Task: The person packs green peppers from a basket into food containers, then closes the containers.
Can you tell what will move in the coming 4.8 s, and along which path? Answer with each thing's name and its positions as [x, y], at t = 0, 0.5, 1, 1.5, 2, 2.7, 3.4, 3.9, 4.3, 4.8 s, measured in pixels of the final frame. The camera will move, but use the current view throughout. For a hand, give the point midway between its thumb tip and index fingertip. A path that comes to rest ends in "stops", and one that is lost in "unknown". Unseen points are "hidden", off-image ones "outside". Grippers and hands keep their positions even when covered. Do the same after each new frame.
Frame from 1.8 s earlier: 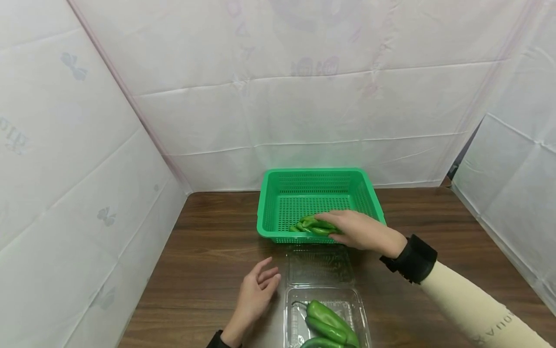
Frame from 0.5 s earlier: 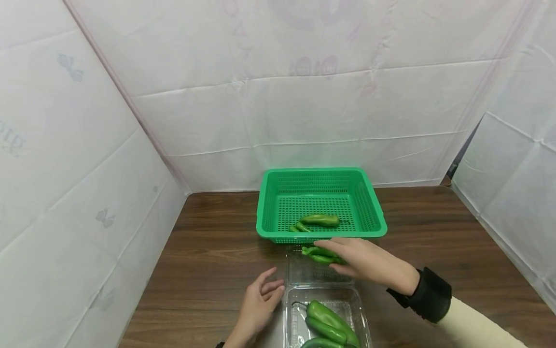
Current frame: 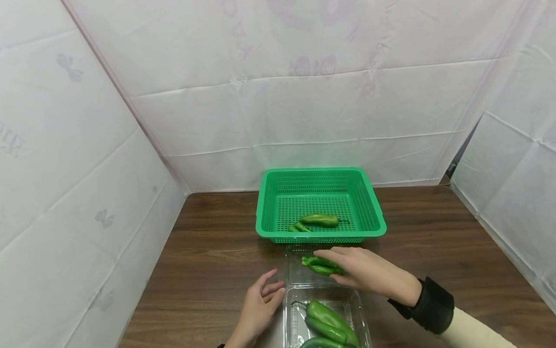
pair of slim green peppers: [323, 266] [324, 274] [323, 283] [322, 289] [321, 293] [323, 300] [325, 302] stops
left hand: [275, 281] [275, 285] [277, 286] [277, 287] [277, 289] [281, 296] stops
right hand: [317, 268] [317, 276] [317, 284] [315, 290] [315, 295] [318, 302] [320, 304] [320, 307] stops

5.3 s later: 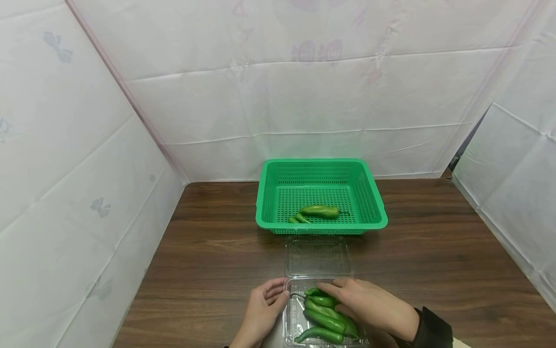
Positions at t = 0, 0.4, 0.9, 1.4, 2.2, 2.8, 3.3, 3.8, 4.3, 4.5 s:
left hand: [282, 289] [282, 288] [280, 287] [280, 287] [272, 280] [269, 275] [266, 269] [262, 257] [256, 240] [252, 232]
right hand: [319, 302] [319, 301] [319, 300] [319, 297] [317, 279] [316, 254] [314, 238] [315, 223] [317, 217] [317, 214]

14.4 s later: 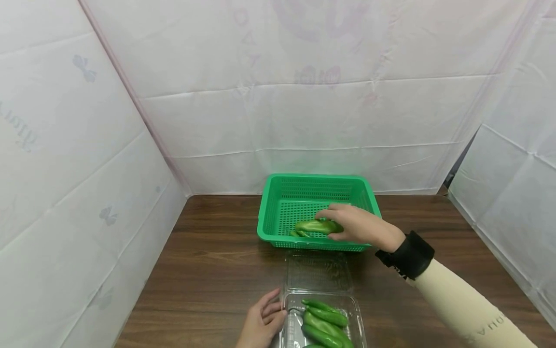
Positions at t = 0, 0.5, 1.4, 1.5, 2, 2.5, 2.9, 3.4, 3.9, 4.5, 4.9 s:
large green pepper: [319, 226] [318, 237] [316, 268] [317, 274] [318, 300] [317, 317] [317, 330] [313, 339] stops
right hand: [315, 230] [315, 241] [316, 272] [316, 278] [314, 305] [313, 323] [309, 338] [303, 345] [305, 346] [305, 345] [305, 332]

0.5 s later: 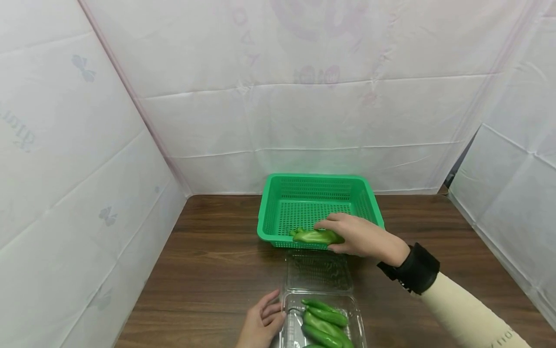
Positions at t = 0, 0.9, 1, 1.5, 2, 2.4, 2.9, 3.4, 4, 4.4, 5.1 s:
large green pepper: [317, 237] [316, 267] [317, 274] [318, 300] [317, 316] [316, 330] [313, 339] stops
left hand: [275, 305] [276, 305] [276, 305] [277, 306] [277, 306] [276, 305] [277, 306] [278, 306] [277, 305] [269, 297] [254, 262]
right hand: [315, 240] [315, 271] [315, 278] [314, 304] [312, 323] [308, 338] [303, 345] [305, 345] [304, 344] [305, 332] [303, 317]

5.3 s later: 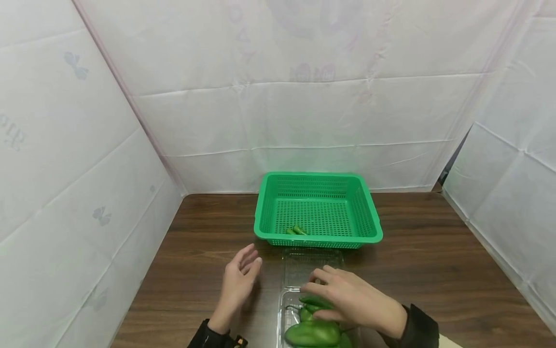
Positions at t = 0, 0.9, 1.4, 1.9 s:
left hand: [250, 253] [248, 229] [249, 225] [250, 223]
right hand: [301, 307] [298, 276] [299, 252] [299, 237]

